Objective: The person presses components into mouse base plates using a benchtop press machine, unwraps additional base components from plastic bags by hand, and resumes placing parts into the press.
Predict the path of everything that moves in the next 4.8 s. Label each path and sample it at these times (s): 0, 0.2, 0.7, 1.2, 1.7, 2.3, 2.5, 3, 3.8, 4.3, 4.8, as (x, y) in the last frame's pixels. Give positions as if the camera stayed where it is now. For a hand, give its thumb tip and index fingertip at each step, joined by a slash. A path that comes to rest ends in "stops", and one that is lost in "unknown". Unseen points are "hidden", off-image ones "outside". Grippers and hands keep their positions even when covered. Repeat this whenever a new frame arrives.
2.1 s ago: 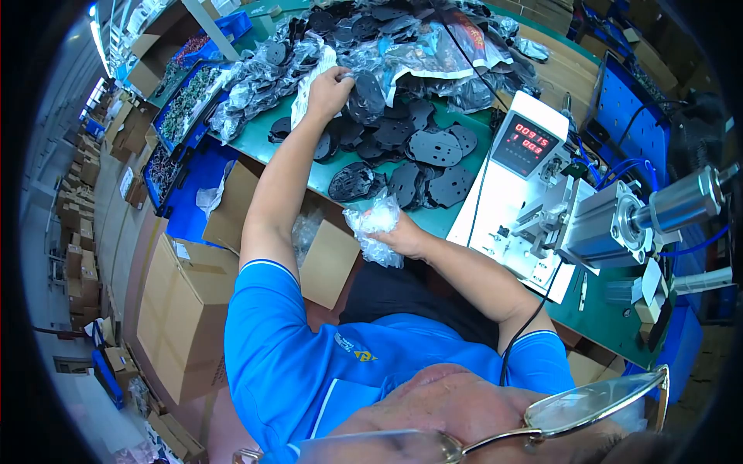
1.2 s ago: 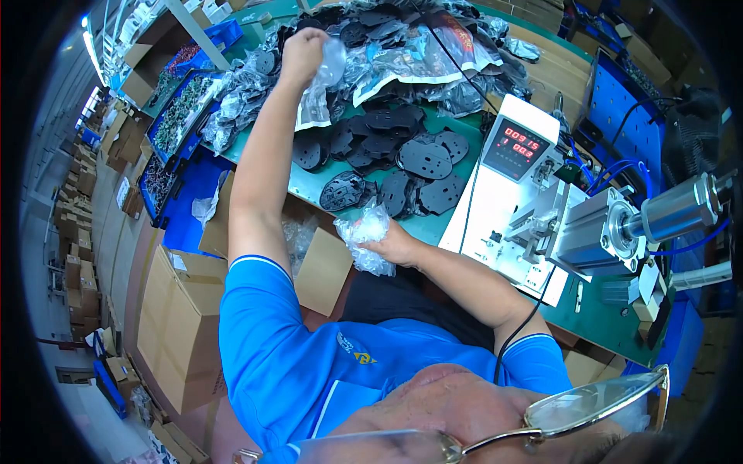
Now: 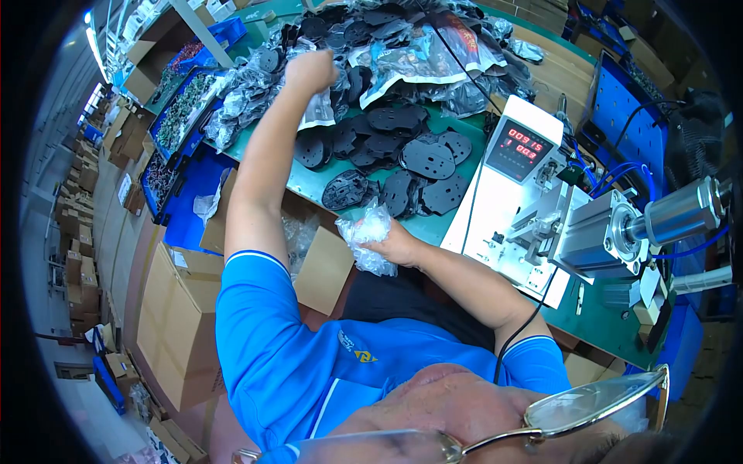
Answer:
clear plastic bag: (338, 74) (353, 84) (348, 73) (347, 51) (342, 71) (336, 93) (334, 100) (343, 99) (310, 75) (335, 91) (326, 33)
left hand: (330, 65)/(325, 62) (340, 86)/(339, 84) (343, 60)/(340, 58) (331, 26)/(330, 28) (419, 47)/(394, 19) (375, 45)/(351, 21) (348, 63)/(327, 52) (360, 67)/(346, 70) (303, 47)/(304, 35) (348, 65)/(348, 61) (308, 10)/(299, 9)

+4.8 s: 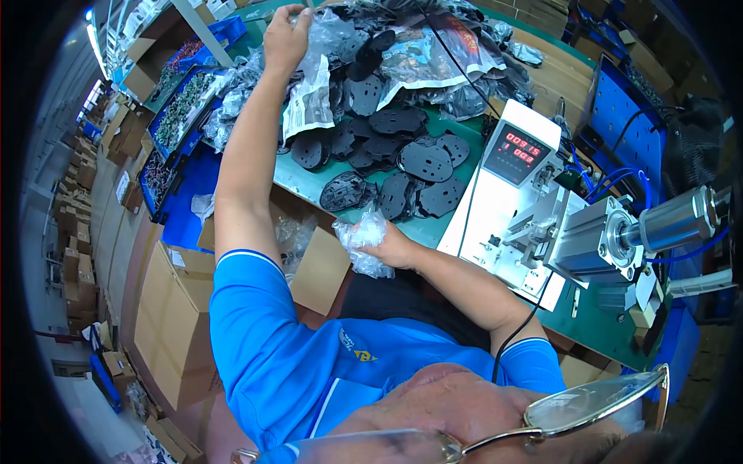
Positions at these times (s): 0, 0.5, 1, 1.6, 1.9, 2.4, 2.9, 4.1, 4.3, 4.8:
clear plastic bag: (326, 35) (300, 172) (299, 130) (309, 112) (324, 106) (323, 146) (298, 171) (364, 140) (366, 139) (364, 97)
clear plastic parts bag: hidden hidden hidden hidden hidden hidden (335, 139) (415, 122) (417, 123) (394, 64)
left hand: (308, 11)/(299, 10) (325, 153)/(337, 143) (306, 101)/(303, 81) (312, 75)/(307, 75) (323, 68)/(324, 71) (330, 117)/(321, 105) (318, 152)/(308, 130) (398, 110)/(403, 96) (398, 110)/(399, 101) (372, 53)/(368, 45)

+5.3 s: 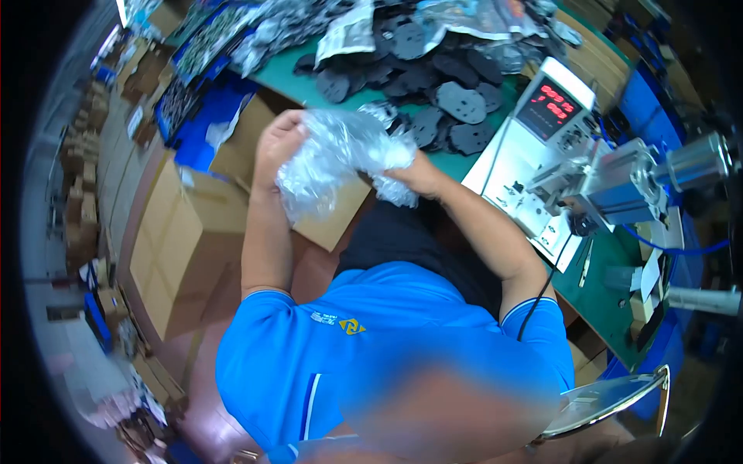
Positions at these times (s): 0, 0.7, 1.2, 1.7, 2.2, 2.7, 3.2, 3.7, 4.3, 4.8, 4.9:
crumpled wad of clear plastic bags: (392, 166) (401, 224) (417, 250) (430, 260) (434, 259) (366, 182) hidden hidden hidden hidden hidden
black mouse base plate: (376, 114) (376, 114) (376, 114) (376, 114) (376, 114) (376, 114) (376, 114) (376, 114) (522, 231) (524, 220) (523, 219)
left hand: (306, 127)/(314, 117) (394, 190)/(398, 189) (421, 232)/(424, 215) (436, 237)/(442, 219) (427, 267)/(442, 244) (357, 182)/(355, 171) (344, 136)/(329, 112) (361, 113)/(359, 103) (502, 224)/(527, 227) (504, 221)/(532, 215) (502, 221)/(531, 214)
right hand: (380, 173)/(374, 154) (414, 200)/(397, 196) (404, 253)/(399, 224) (408, 270)/(406, 246) (422, 260)/(417, 246) (423, 249)/(407, 234) (439, 258)/(427, 246) (449, 266)/(440, 254) (526, 266)/(542, 254) (530, 247)/(544, 222) (529, 246)/(543, 223)

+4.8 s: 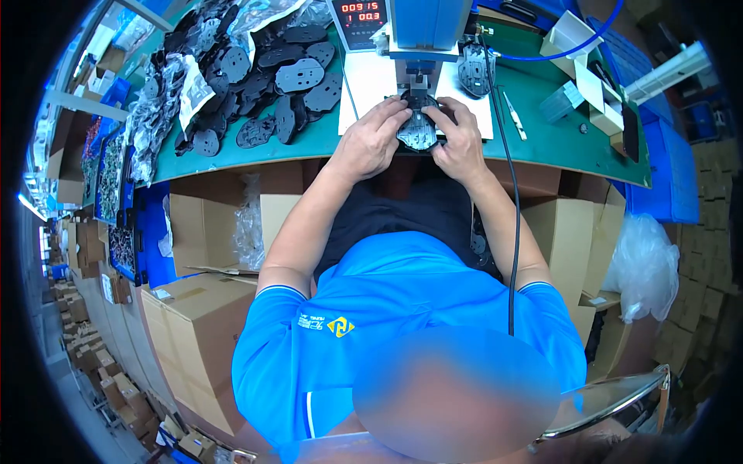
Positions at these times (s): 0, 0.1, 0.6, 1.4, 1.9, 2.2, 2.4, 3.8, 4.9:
black mouse base plate: (417, 122) (416, 122) (415, 121) (416, 122) (417, 123) (418, 121) (417, 122) (428, 112) (490, 225)
black mouse base plate: (255, 131) (255, 131) (255, 131) (254, 134) (257, 146) (262, 154) (262, 154) (345, 142) (417, 118)
left hand: (389, 135)/(407, 110) (389, 136)/(407, 110) (365, 149)/(373, 126) (271, 146)/(259, 130) (276, 154)/(260, 143) (281, 165)/(264, 152) (280, 165)/(265, 152) (336, 161)/(342, 137) (396, 136)/(417, 116)
right hand: (437, 139)/(426, 108) (436, 139)/(427, 110) (435, 132)/(424, 110) (436, 132)/(427, 111) (434, 133)/(426, 111) (434, 134)/(426, 111) (433, 133)/(426, 112) (435, 129)/(429, 107) (491, 241)/(505, 224)

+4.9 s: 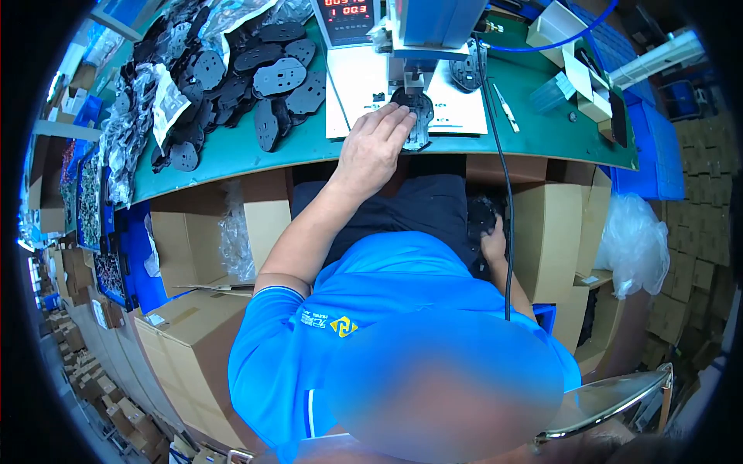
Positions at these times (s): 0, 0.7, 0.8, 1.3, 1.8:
black mouse base plate: (266, 124) (266, 124) (266, 124) (267, 125) (315, 142)
left hand: (389, 137)/(411, 115) (386, 143)/(406, 117) (365, 142)/(370, 111) (266, 113)/(251, 118) (309, 149)/(302, 132)
right hand: (483, 231)/(496, 213) (432, 142)/(420, 115) stops

